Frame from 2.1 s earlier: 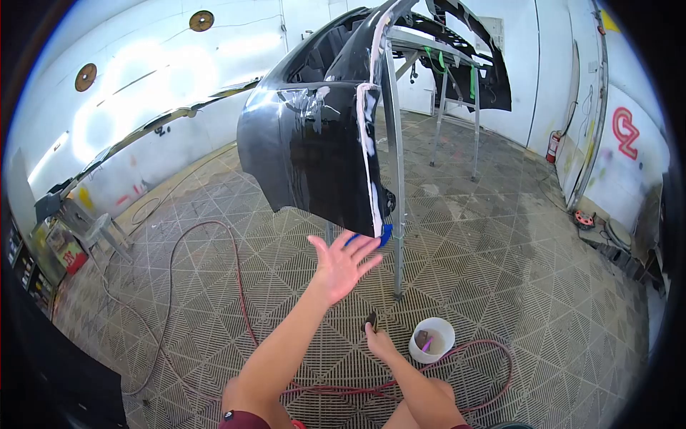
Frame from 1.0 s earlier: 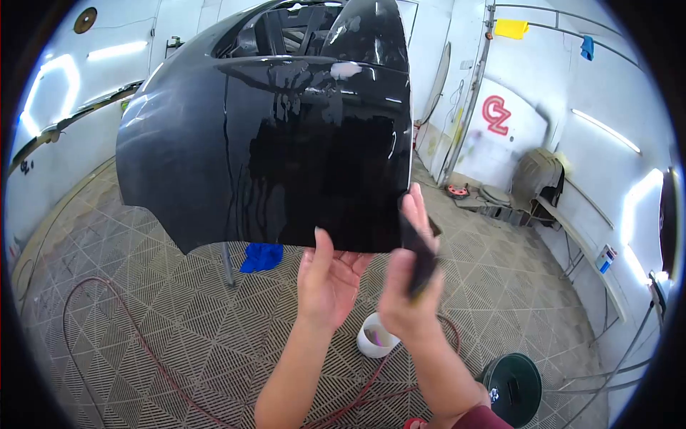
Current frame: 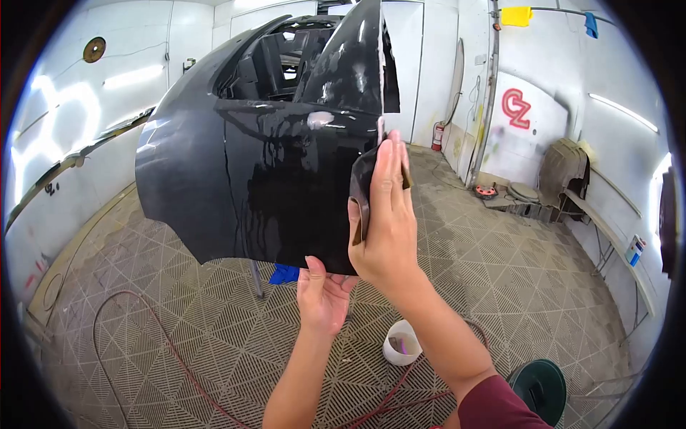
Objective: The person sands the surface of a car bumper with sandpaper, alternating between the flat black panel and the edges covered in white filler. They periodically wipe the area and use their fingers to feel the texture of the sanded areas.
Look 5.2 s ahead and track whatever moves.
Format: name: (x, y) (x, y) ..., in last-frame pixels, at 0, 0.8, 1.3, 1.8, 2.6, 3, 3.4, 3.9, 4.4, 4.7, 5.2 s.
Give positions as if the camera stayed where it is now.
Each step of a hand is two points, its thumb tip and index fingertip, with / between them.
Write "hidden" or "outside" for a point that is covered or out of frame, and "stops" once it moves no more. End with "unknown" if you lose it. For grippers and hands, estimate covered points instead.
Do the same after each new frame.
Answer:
folded black sandpaper: (369, 191) (352, 290) (352, 241) (352, 256) (351, 200) (368, 157) (349, 174) (345, 188) (414, 167) (411, 143) (409, 158)
left hand: (304, 256)/(327, 241) (300, 261)/(332, 244) (302, 261)/(335, 241) (302, 260)/(327, 241) (299, 256)/(314, 237) (300, 255)/(317, 236) (295, 258)/(313, 243) (297, 261)/(315, 245) (299, 263)/(317, 249) stops
right hand: (353, 211)/(386, 151) (341, 279)/(369, 239) (342, 269)/(368, 221) (350, 259)/(376, 212) (363, 195)/(373, 139) (364, 170)/(371, 107) (368, 173)/(369, 115) (358, 187)/(355, 128) (382, 153)/(367, 130) (387, 133)/(367, 111) (383, 161)/(369, 127)

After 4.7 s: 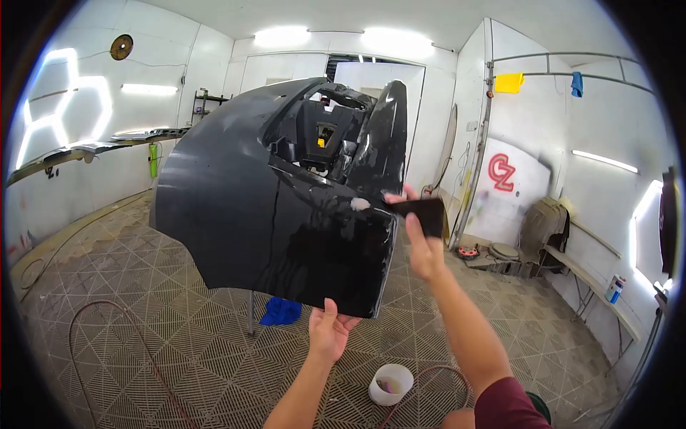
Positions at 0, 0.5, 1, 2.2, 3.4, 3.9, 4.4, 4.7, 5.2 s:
folded black sandpaper: (423, 216) (422, 226) (396, 265) (394, 230) (373, 237) (374, 253) (388, 221) (372, 306) (378, 312)
right hand: (409, 208)/(396, 190) (405, 227)/(399, 203) (387, 260)/(398, 224) (393, 225)/(406, 196) (391, 256)/(394, 210) (383, 260)/(396, 218) (395, 244)/(412, 196) (378, 317)/(395, 280) (379, 317)/(395, 283)

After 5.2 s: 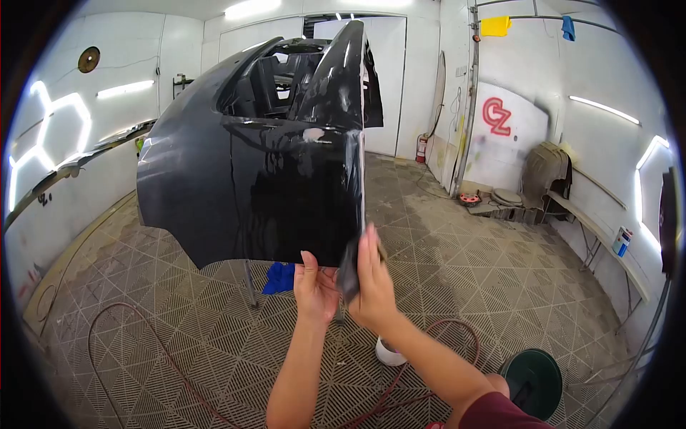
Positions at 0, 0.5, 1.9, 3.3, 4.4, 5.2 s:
folded black sandpaper: (352, 268) (347, 290) (359, 340) (368, 327) (368, 328) (374, 327)
left hand: (303, 248)/(319, 239) (299, 250)/(316, 234) (329, 237)/(342, 228) (379, 126)/(362, 109) (373, 113)/(354, 108) (386, 218)/(387, 144)
right hand: (356, 274)/(365, 234) (351, 286)/(363, 253) (351, 340)/(343, 334) (368, 325)/(354, 326) (368, 326)/(353, 328) (375, 325)/(360, 326)

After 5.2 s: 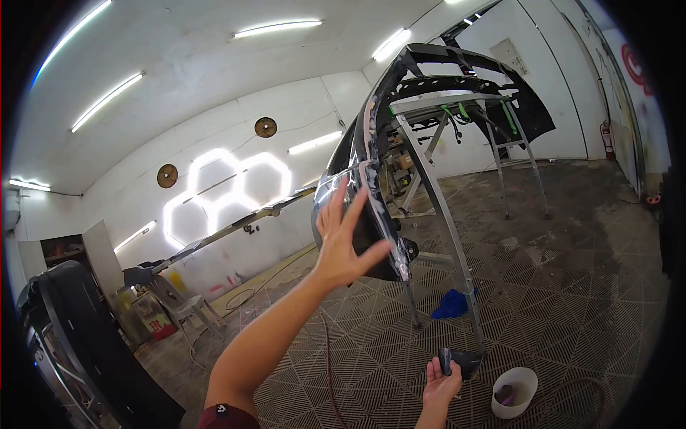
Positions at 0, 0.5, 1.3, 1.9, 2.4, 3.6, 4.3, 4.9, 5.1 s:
left hand: (389, 247)/(363, 187) (381, 254)/(387, 224) (385, 268)/(387, 243) (398, 290)/(399, 269) (378, 236)/(382, 208) (393, 290)/(401, 269) (393, 273)/(399, 247) (410, 326)/(411, 305) (386, 296)/(399, 292)
right hand: (458, 359)/(451, 357) (455, 361)/(449, 358) (455, 363)/(450, 361) (456, 363)/(451, 360) (457, 363)/(451, 361) (457, 362)/(453, 359) (455, 356)/(454, 350) (452, 355)/(456, 350) (445, 342)/(450, 339)

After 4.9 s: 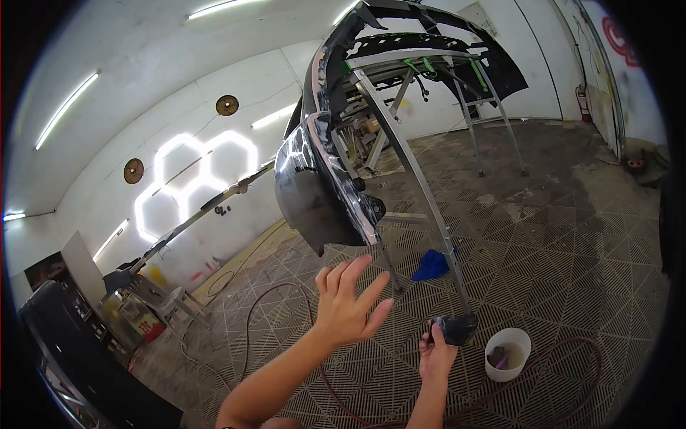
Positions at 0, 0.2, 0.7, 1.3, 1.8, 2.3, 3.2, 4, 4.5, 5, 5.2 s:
folded black sandpaper: (454, 328) (451, 319) (413, 232) (417, 226) (417, 219) (419, 216) (448, 230) (407, 236) (406, 237) (401, 237) (410, 239)
left hand: (386, 298)/(385, 273) (355, 266)/(371, 259) (341, 230)/(371, 234) (342, 231)/(365, 235) (342, 231)/(368, 234) (345, 230)/(368, 233) (343, 231)/(365, 236) stops
right hand: (438, 322)/(442, 317) (429, 309)/(434, 305) (374, 234)/(380, 239) (378, 231)/(388, 231) (381, 228)/(393, 230) (382, 227)/(395, 230) (413, 226)/(422, 212) (375, 227)/(379, 225) (373, 228)/(377, 222) (375, 229)/(374, 218) (381, 233)/(382, 224)

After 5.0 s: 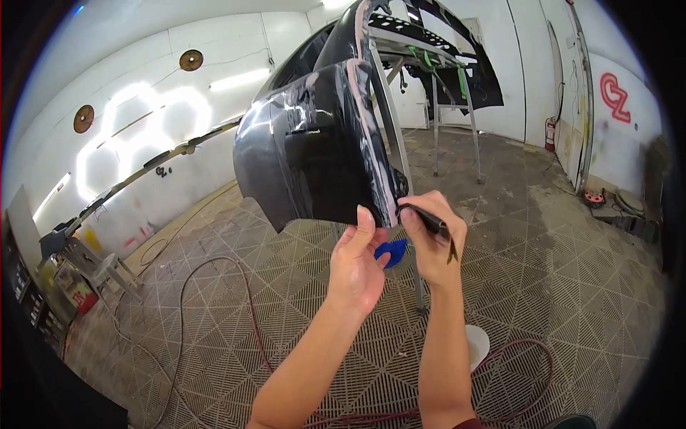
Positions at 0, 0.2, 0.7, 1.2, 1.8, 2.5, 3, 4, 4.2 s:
folded black sandpaper: (431, 223) (437, 226) (443, 216) (439, 209) (437, 217) (432, 218) (460, 262) (502, 253) (505, 253)
left hand: (358, 204)/(370, 222) (355, 207)/(372, 220) (355, 204)/(374, 220) (359, 204)/(372, 218) (357, 206)/(368, 222) (357, 205)/(366, 222) (351, 206)/(367, 221) (394, 190)/(368, 225) (397, 208)/(367, 231)
right hand: (400, 209)/(401, 196) (403, 215)/(404, 204) (402, 210)/(406, 212) (399, 200)/(402, 208) (401, 203)/(405, 208) (397, 202)/(405, 208) (430, 240)/(446, 241) (481, 234)/(485, 236) (480, 233)/(486, 236)

